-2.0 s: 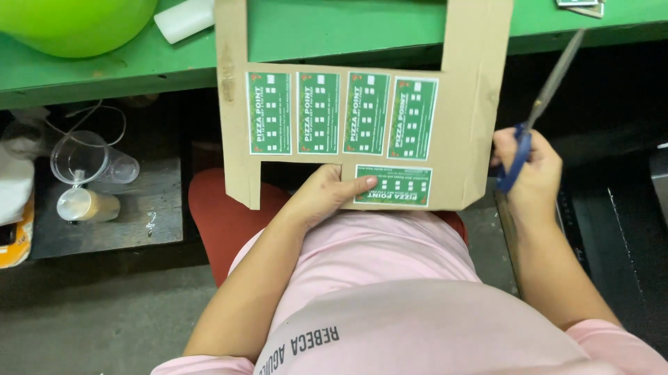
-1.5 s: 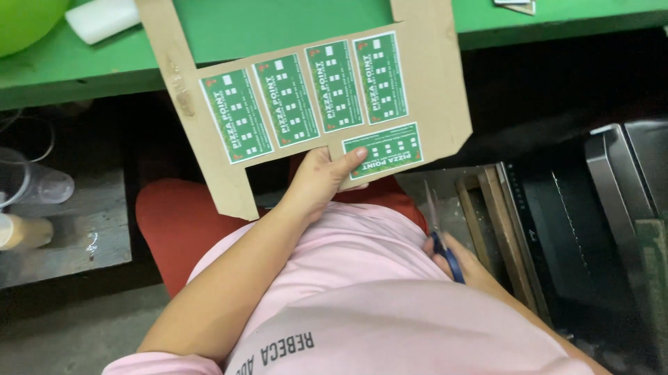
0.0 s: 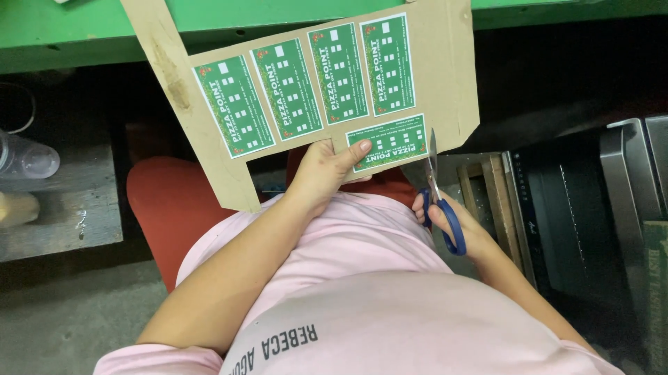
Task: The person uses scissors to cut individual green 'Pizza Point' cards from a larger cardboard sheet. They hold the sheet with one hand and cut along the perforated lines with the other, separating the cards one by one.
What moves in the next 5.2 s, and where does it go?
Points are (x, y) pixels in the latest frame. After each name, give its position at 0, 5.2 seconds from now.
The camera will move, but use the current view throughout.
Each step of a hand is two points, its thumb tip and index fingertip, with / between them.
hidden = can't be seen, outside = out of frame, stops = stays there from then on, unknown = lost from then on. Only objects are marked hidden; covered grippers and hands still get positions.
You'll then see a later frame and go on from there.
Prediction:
blue-handled scissors: (436, 196) (363, 168)
brown cardboard sheet with green cards: (311, 71) (248, 79)
green Pizza Point card: (387, 144) (290, 184)
left hand: (370, 145)/(366, 148) (284, 179)/(310, 180)
right hand: (428, 206)/(414, 209) (350, 195)/(337, 177)

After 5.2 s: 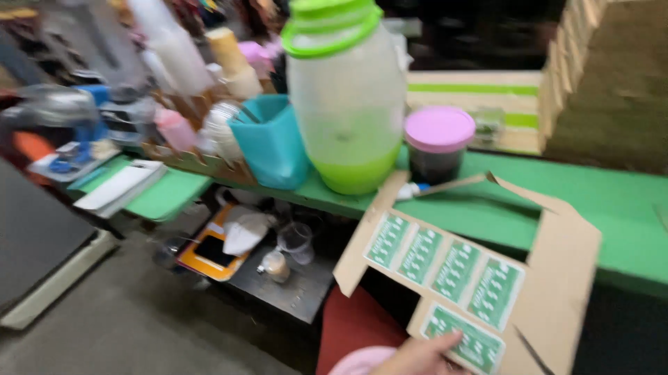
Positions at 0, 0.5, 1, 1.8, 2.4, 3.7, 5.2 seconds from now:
blue-handled scissors: (541, 360) outside outside outside outside outside (544, 364)
brown cardboard sheet with green cards: (464, 255) (451, 258) (453, 259) (459, 263) (462, 261) (465, 266) (487, 267)
green Pizza Point card: (462, 340) (466, 337) (467, 336) (469, 340) (467, 338) (469, 340) (476, 345)
left hand: (460, 332)/(482, 347) (468, 333)/(470, 336) (467, 331)/(474, 331) (470, 342)/(472, 353) (470, 334)/(481, 359) (472, 339)/(482, 367) (460, 332)/(469, 336)
right hand: outside/(510, 357) outside outside outside outside outside outside

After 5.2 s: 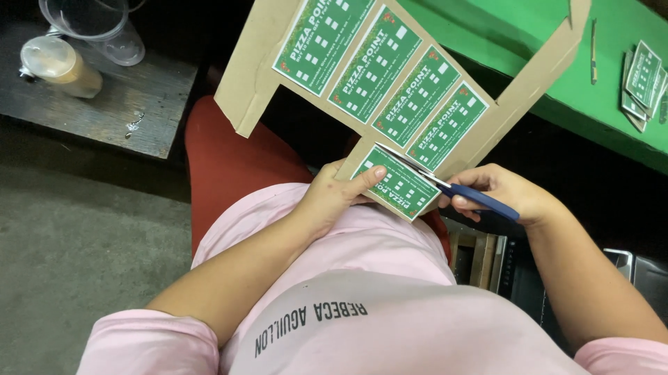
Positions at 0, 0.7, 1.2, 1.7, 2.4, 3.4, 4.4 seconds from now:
blue-handled scissors: (444, 187) (439, 182) (431, 174) (449, 199) (500, 217) (513, 148) (424, 179)
brown cardboard sheet with green cards: (397, 78) (396, 79) (391, 77) (415, 99) stops
green Pizza Point card: (394, 182) (396, 186) (389, 183) (373, 168) (409, 150) (435, 170) (389, 70)
left hand: (382, 171)/(384, 170) (384, 175)/(386, 176) (386, 166)/(381, 172) (356, 157)/(337, 117) (415, 205)/(416, 198) (417, 136)/(419, 101) (426, 81)/(411, 71)
right hand: (451, 203)/(441, 206) (445, 198)/(443, 203) (433, 192)/(442, 199) (446, 211)/(451, 218) (499, 248)/(487, 229) (461, 179)/(476, 161) (407, 209)/(405, 178)

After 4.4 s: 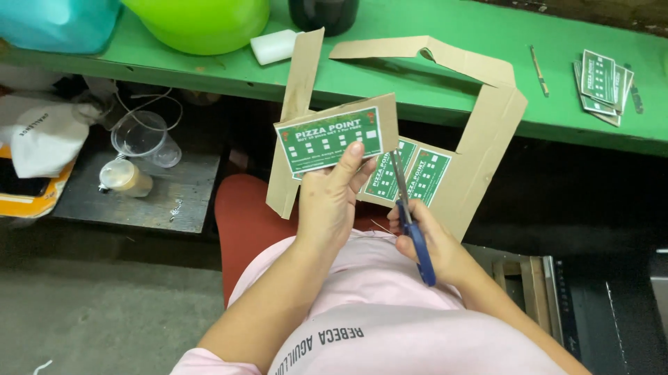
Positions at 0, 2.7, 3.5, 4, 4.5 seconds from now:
blue-handled scissors: (406, 211) hidden (393, 196) (398, 196) (400, 195)
left hand: (361, 138)/(354, 132) (364, 133)/(358, 126) (370, 145)/(369, 127) (374, 139)/(367, 128) (381, 133)/(373, 136)

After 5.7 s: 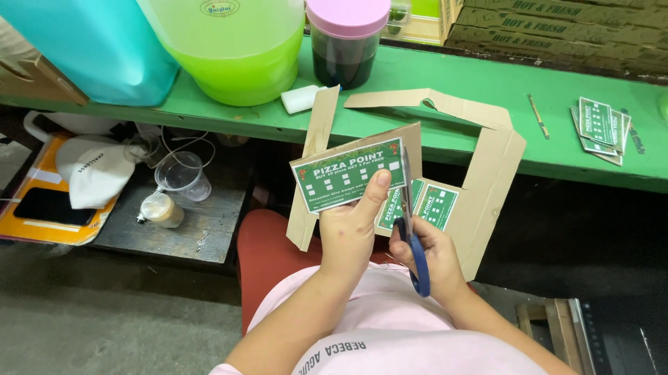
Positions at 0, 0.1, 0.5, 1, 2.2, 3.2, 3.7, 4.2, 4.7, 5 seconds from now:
blue-handled scissors: (408, 221) (408, 220) (412, 222) (419, 219) (462, 279) (419, 248) (421, 246) (421, 243) stops
green Pizza Point card: (352, 173) (352, 172) (359, 178) (367, 182) (343, 183) (356, 172) stops
left hand: (387, 174)/(381, 167) (386, 177)/(379, 168) (393, 182)/(379, 164) (401, 192)/(381, 168) (371, 197)/(371, 185) (386, 198)/(381, 198) stops
right hand: (387, 241)/(390, 240) (387, 241)/(391, 241) (389, 240)/(393, 240) (395, 236)/(399, 237) (445, 301)/(449, 282) (410, 275)/(400, 255) (411, 273)/(408, 255) (407, 268)/(408, 260) (400, 264)/(411, 262) (404, 260)/(415, 263)

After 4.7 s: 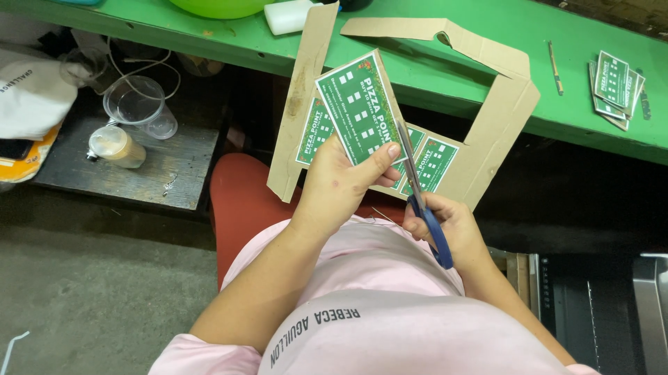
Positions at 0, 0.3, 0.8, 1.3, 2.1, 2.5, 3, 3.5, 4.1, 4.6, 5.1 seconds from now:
green Pizza Point card: (360, 112) (361, 113) (359, 136) (362, 139) (363, 141) (391, 160) (392, 160) (391, 159) (402, 172) stops
left hand: (397, 146)/(388, 148) (399, 146)/(390, 146) (362, 111)/(358, 126) (368, 116)/(362, 132) (372, 124)/(366, 134) (402, 140)/(393, 150) (400, 140)/(391, 151) (401, 139)/(392, 149) (414, 153)/(403, 166) (411, 153)/(401, 167) (408, 154)/(399, 168)
right hand: (394, 220)/(405, 219) (398, 217)/(409, 220) (391, 227)/(393, 223) (393, 221)/(397, 223) (388, 220)/(393, 227) (398, 212)/(399, 219) (398, 212)/(400, 221) (397, 209)/(401, 219) (401, 219)/(401, 210) (404, 218)/(403, 214) (400, 218)/(404, 223)

